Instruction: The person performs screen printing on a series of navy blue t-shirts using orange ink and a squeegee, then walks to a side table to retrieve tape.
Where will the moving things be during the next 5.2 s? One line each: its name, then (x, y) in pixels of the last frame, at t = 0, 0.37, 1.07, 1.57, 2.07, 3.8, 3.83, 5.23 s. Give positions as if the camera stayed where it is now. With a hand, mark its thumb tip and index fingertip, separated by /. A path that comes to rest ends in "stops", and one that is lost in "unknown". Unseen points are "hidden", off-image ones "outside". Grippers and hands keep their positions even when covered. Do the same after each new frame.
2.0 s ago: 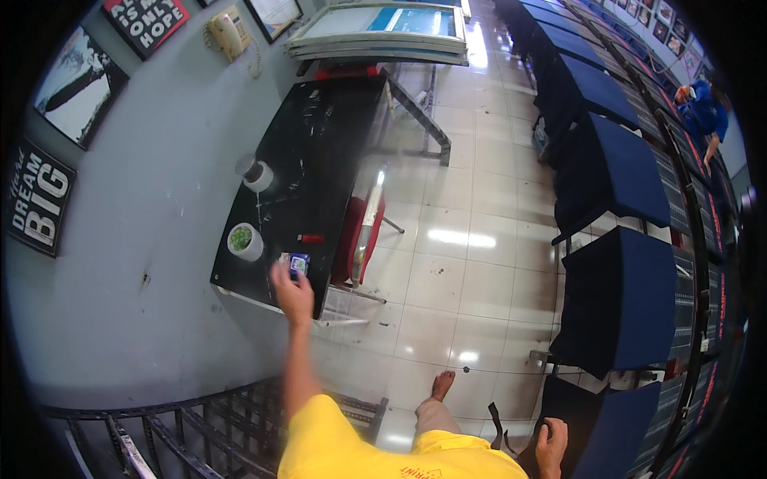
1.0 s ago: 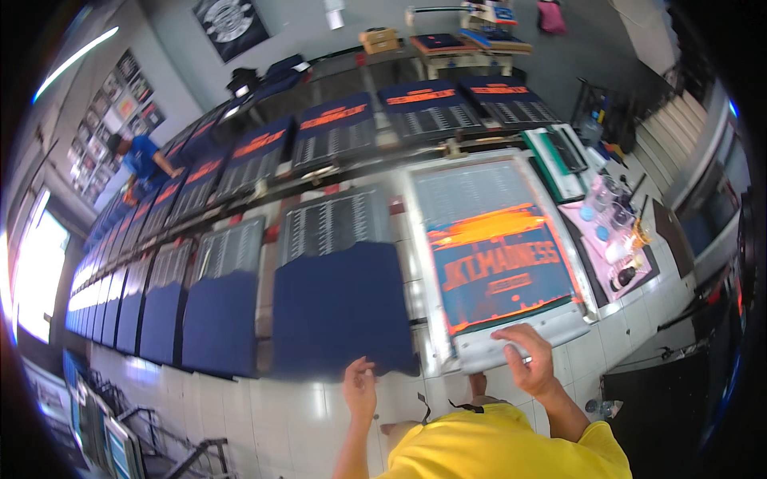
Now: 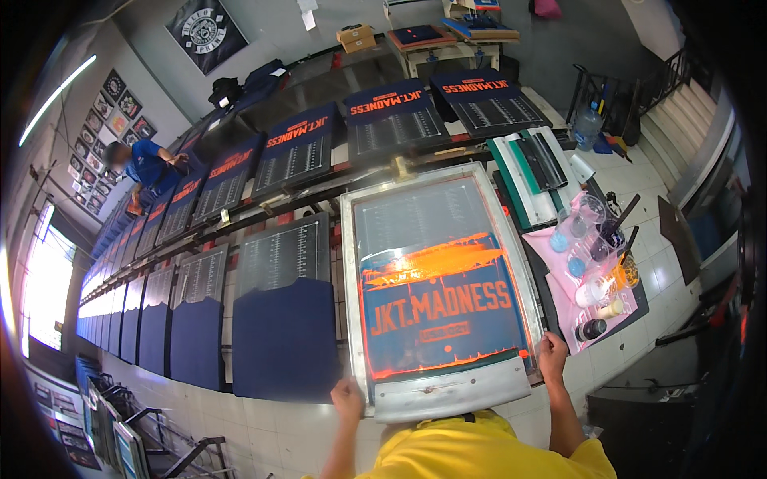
aluminium screen printing frame: (434, 285) (431, 284) (430, 290) (431, 291) (431, 291) (427, 290) (427, 290) (432, 301)
metal-handled squeegee: (453, 393) (453, 393) (453, 393) (447, 386) (451, 376) (431, 264) (431, 263) (448, 355)
left hand: (352, 378)/(354, 383) (349, 379)/(351, 388) (353, 390)/(364, 387) (418, 414)/(428, 414) (451, 402)/(465, 408) (452, 407)/(453, 420) stops
right hand: (545, 338)/(544, 334) (542, 340)/(541, 335) (535, 344)/(536, 331) (490, 399)/(475, 384) (481, 380)/(475, 371) (456, 266)/(453, 257) (456, 266)/(453, 257) (472, 355)/(470, 351)

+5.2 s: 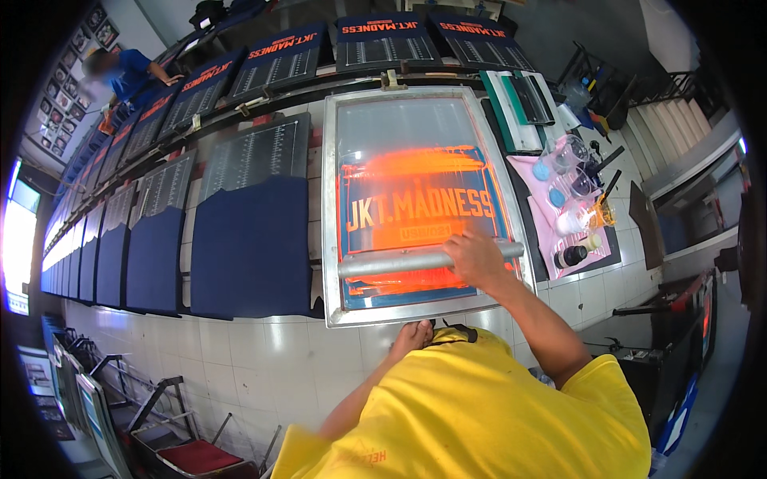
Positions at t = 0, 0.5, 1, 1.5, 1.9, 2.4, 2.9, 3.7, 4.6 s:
metal-handled squeegee: (429, 259) (426, 284) (440, 299) (442, 267) (430, 213) (428, 226) (432, 280) (415, 183) (433, 305)
right hand: (455, 260)/(453, 255) (452, 286)/(452, 281) (469, 302)/(466, 292) (463, 269)/(462, 263) (450, 215)/(450, 211) (456, 229)/(453, 223) (456, 278)/(454, 272) (440, 186)/(434, 179) (450, 324)/(452, 298)

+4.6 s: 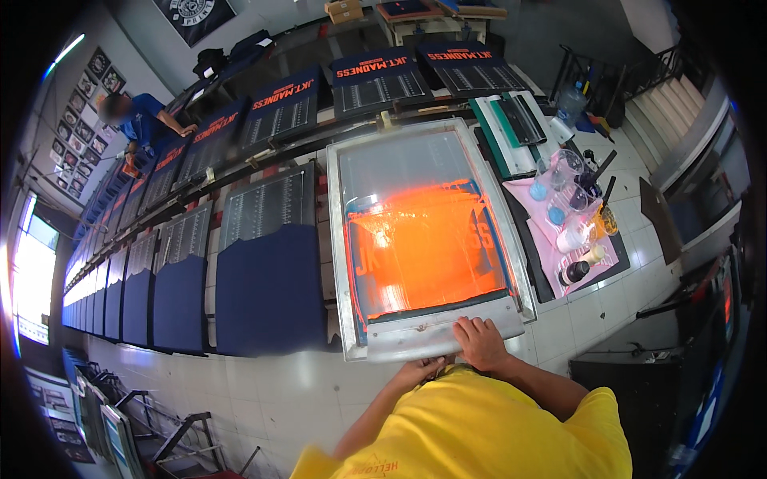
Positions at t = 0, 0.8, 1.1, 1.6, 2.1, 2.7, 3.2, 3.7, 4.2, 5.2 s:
metal-handled squeegee: (443, 335) (443, 334) (443, 334) (443, 334) (443, 332) (448, 318) (440, 265) (428, 221) (436, 317) (415, 223)
left hand: (442, 356)/(440, 365) (337, 329)/(335, 323) (337, 330)/(338, 328) (335, 330)/(335, 327) (380, 367)/(384, 344) (376, 335)/(382, 323) (374, 290)/(378, 277) (367, 244)/(366, 237) (367, 333)/(373, 323) (347, 240)/(354, 229)
right hand: (460, 352)/(459, 327) (525, 280)/(525, 273) (526, 280)/(526, 275) (525, 279)/(524, 275) (515, 335)/(503, 313) (514, 315)/(514, 304) (505, 259)/(501, 249) (488, 218)/(485, 209) (507, 305)/(501, 296) (477, 220)/(477, 212)

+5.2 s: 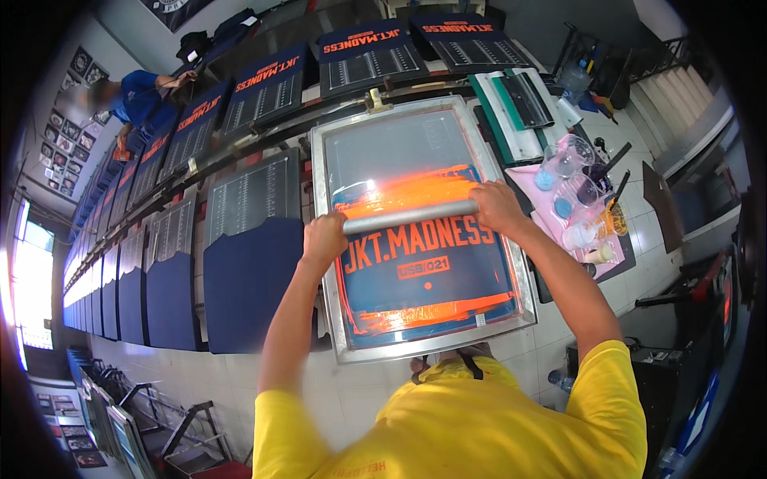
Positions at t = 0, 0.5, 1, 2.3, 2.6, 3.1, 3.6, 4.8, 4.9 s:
metal-handled squeegee: (410, 217) (439, 318) (429, 243) (422, 265) (413, 217) (408, 184) (420, 231) (435, 338) (435, 338)
left hand: (336, 234)/(343, 222) (366, 334)/(374, 320) (357, 263)/(362, 251) (351, 287)/(356, 274) (342, 238)/(346, 233) (330, 210)/(336, 201) (327, 256)/(335, 241) (339, 331)/(331, 317) (335, 328)/(331, 319)
right hand: (478, 212)/(478, 203) (516, 304)/(511, 298) (498, 236)/(495, 226) (496, 262)/(491, 249) (481, 212)/(480, 204) (480, 175)/(480, 170) (505, 221)/(506, 212) (529, 279)/(531, 268) (529, 275)/(530, 268)

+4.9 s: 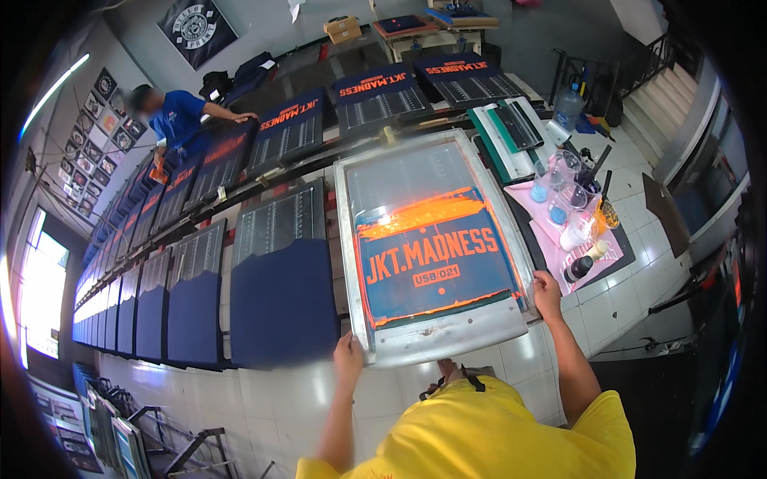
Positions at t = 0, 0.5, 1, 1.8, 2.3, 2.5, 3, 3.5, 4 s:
aluminium screen printing frame: (427, 239) (427, 241) (426, 241) (424, 242) (348, 262) (307, 279) (287, 288) (286, 282) (284, 275)
left hand: (356, 338)/(352, 331) (351, 336)/(353, 337) (347, 337)/(350, 340) (342, 336)/(346, 336) (273, 355)/(278, 354) (243, 360)/(249, 361) (233, 361)/(239, 362) (237, 352)/(242, 353) (235, 346)/(240, 347)
right hand: (534, 281)/(534, 275) (533, 279)/(533, 276) (532, 280)/(531, 278) (538, 279)/(535, 287) (468, 302)/(466, 305) (411, 324)/(412, 325) (377, 335)/(380, 340) (378, 324)/(382, 330) (378, 317)/(382, 323)

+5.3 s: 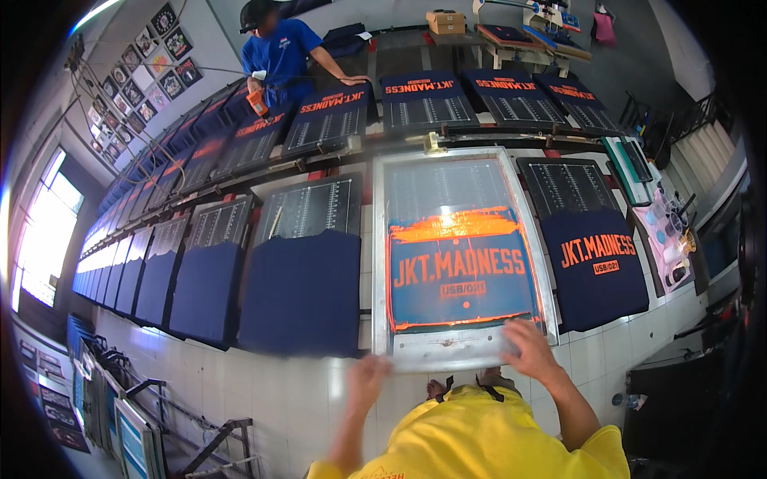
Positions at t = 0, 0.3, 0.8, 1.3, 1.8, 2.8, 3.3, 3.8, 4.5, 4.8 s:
metal-handled squeegee: (463, 348) (472, 335) (471, 308) (464, 227) (458, 229) (460, 230) (461, 229) (466, 281) (475, 326) (477, 337)
left hand: (388, 360)/(389, 363) (456, 382)/(456, 381) (468, 363)/(476, 375) (465, 369)/(467, 381) stops
right hand: (507, 350)/(509, 327) (499, 356)/(490, 337) (491, 317)/(489, 304) (481, 227)/(476, 216) (474, 230)/(474, 222) (474, 230)/(472, 223) (474, 234)/(475, 226) (484, 286)/(485, 276) (499, 334)/(497, 321) (499, 335)/(496, 332)

